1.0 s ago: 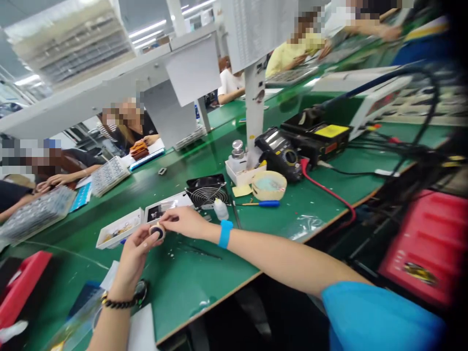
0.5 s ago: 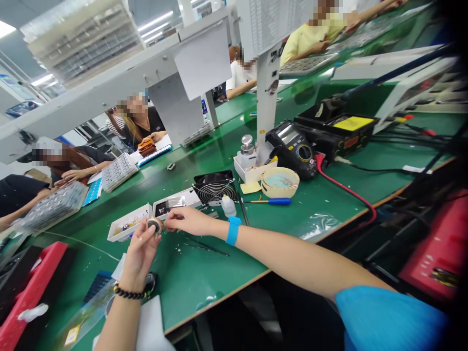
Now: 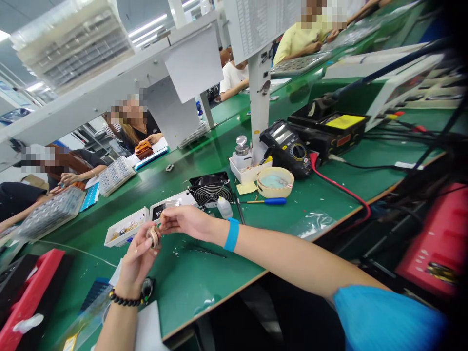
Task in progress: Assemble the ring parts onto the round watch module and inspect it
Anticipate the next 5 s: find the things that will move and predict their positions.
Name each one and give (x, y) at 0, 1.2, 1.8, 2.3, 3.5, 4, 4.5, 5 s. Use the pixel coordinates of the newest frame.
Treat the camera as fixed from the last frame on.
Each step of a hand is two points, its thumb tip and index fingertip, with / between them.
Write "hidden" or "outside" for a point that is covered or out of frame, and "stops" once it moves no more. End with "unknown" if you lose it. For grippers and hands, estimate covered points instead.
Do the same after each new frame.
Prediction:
round watch module with gold rim: (154, 237) (153, 227) (156, 226) (155, 225) (156, 228) stops
left hand: (151, 238)/(153, 224) (154, 226)/(150, 221) (161, 230)/(153, 220) (159, 229)/(151, 220) (164, 230)/(158, 222) (169, 232)/(164, 222) (166, 230)/(159, 221) (164, 230)/(158, 222)
right hand: (162, 212)/(163, 221) (152, 245)/(153, 235) (153, 246)/(156, 240) (151, 249)/(155, 242) (156, 236)/(158, 235) (159, 232)/(160, 230) (160, 237)/(160, 235) (158, 234)/(158, 235)

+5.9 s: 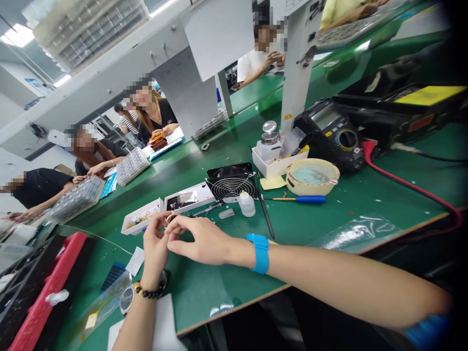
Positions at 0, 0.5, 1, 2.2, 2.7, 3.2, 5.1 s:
round watch module with gold rim: (168, 221) (169, 223) (167, 223) (179, 254) (182, 247) (177, 241) hidden
left hand: (176, 225)/(170, 214) (176, 228)/(171, 215) (173, 226)/(169, 214) (178, 259)/(182, 243) (178, 246)/(185, 232) (174, 244)/(183, 231) unknown
right hand: (171, 247)/(166, 236) (170, 248)/(166, 239) (169, 249)/(161, 240) (174, 227)/(179, 232) (174, 225)/(184, 229) (172, 218)/(183, 228) unknown

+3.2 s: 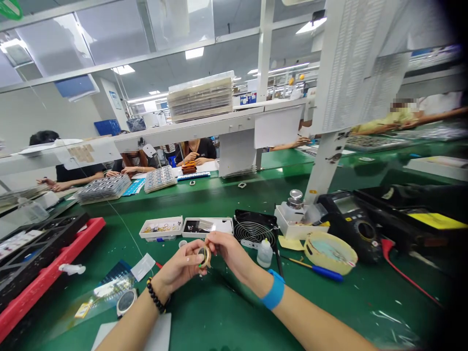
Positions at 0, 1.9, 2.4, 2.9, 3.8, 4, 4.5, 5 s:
round watch module with gold rim: (204, 257) hidden hidden (200, 245) (197, 243) stops

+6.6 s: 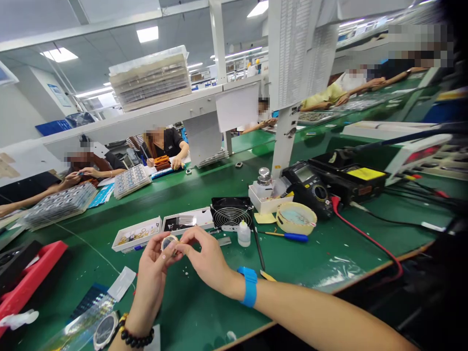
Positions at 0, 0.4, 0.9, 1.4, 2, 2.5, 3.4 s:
round watch module with gold rim: (169, 245) (170, 243) (171, 245) (178, 242) stops
left hand: (176, 242)/(169, 234) (177, 241)/(169, 233) (181, 245)/(170, 236) (186, 253)/(174, 232) (186, 251)/(179, 230) stops
right hand: (178, 243)/(182, 246) (176, 243)/(180, 246) (174, 240)/(178, 239) (176, 239)/(182, 237) (182, 226)/(178, 243) (181, 229)/(173, 240) (181, 231)/(174, 240)

